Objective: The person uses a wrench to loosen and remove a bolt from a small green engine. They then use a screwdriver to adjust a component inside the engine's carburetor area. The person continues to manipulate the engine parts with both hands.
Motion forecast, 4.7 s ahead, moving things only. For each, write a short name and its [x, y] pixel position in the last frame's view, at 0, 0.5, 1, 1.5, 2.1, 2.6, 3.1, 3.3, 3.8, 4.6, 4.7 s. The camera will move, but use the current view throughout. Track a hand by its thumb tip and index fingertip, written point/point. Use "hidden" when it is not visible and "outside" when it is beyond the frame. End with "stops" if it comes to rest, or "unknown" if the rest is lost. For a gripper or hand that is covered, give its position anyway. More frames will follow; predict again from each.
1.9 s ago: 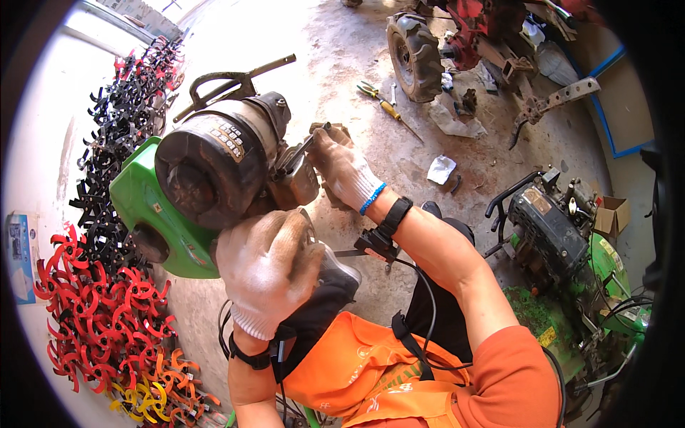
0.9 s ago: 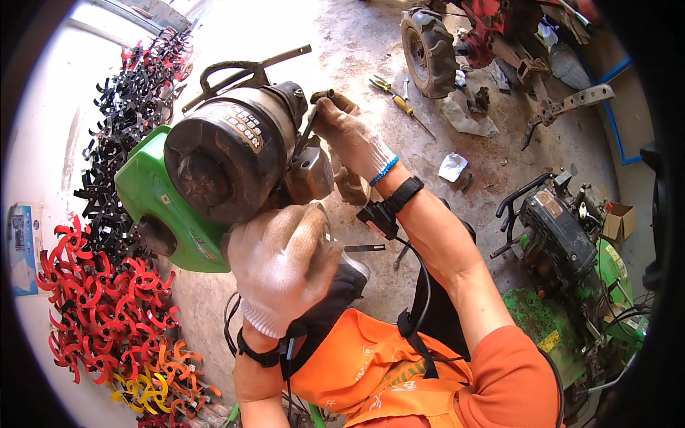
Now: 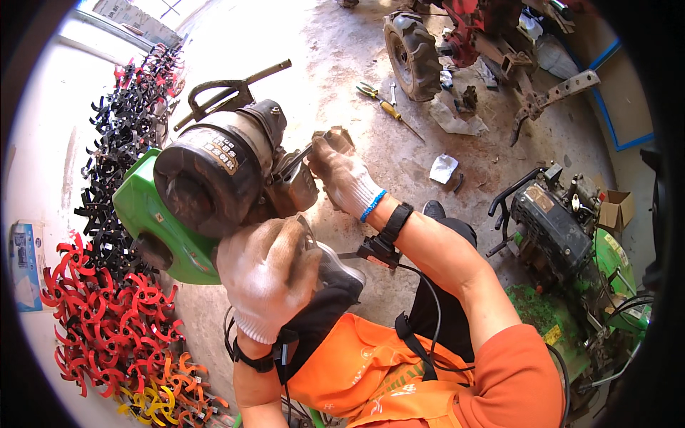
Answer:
L-shaped metal socket wrench: [301, 156] [296, 133] [302, 154] [298, 146] [298, 137] [301, 143] [311, 154] [311, 157] [331, 112] [385, 133] [385, 136]
left hand: [308, 251]/[300, 221] [308, 253]/[300, 223] [309, 251]/[302, 223] [308, 254]/[301, 223] [314, 251]/[302, 225] [313, 251]/[303, 223] [314, 251]/[302, 222] [316, 253]/[303, 224] [321, 246]/[309, 223] [304, 257]/[267, 231] [258, 274]/[201, 240]
right hand: [315, 139]/[313, 136] [304, 108]/[295, 107] [317, 140]/[313, 140] [306, 128]/[300, 128] [303, 112]/[298, 114] [310, 123]/[306, 121] [326, 139]/[324, 132] [332, 139]/[329, 134] [347, 89]/[336, 84] [380, 104]/[372, 118] [374, 109]/[364, 112]

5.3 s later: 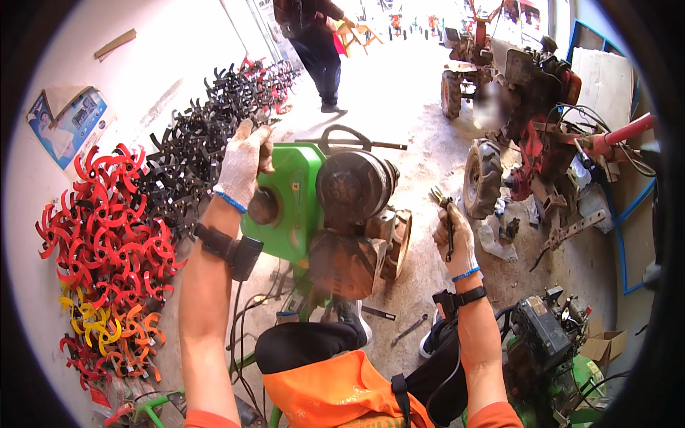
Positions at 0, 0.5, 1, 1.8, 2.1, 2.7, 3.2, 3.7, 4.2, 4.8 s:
L-shaped metal socket wrench: [448, 230] [435, 232] [433, 231] [427, 232] [421, 224] [405, 217] [398, 219] [391, 214] [385, 216] [386, 205]
left hand: [267, 130]/[263, 135] [285, 146]/[275, 147] [273, 139]/[263, 138] [390, 251]/[399, 207] [389, 247]/[396, 214] [356, 237]/[354, 203] [355, 240]/[348, 206] [344, 237]/[337, 204] [343, 237]/[336, 204] [345, 243]/[338, 211]
right hand: [450, 205]/[442, 204] [440, 204]/[433, 207] [438, 204]/[431, 206] [437, 208]/[435, 207] [437, 208]/[437, 207] [418, 208]/[416, 210] [411, 212]/[409, 207] [405, 207]/[402, 206] [395, 210]/[391, 210] [401, 189]/[396, 187]

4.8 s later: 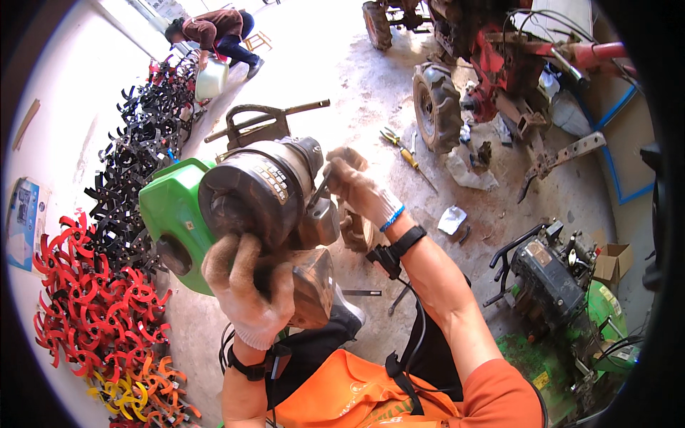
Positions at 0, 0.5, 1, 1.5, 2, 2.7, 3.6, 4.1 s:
L-shaped metal socket wrench: [323, 184] [339, 190] [337, 156] [344, 180] [346, 179] [347, 178] [358, 173] [337, 185]
left hand: [277, 265]/[248, 237] [288, 265]/[263, 236] [291, 265]/[268, 238] [294, 264]/[271, 236] [295, 265]/[272, 238] [300, 266]/[276, 239] [304, 269]/[281, 242] [289, 274]/[261, 244]
right hand: [335, 159]/[329, 157] [348, 177]/[347, 176] [331, 166]/[329, 145] [348, 170]/[347, 163] [352, 170]/[349, 161] [349, 170]/[348, 161] [344, 181]/[342, 175] [344, 175]/[342, 173]

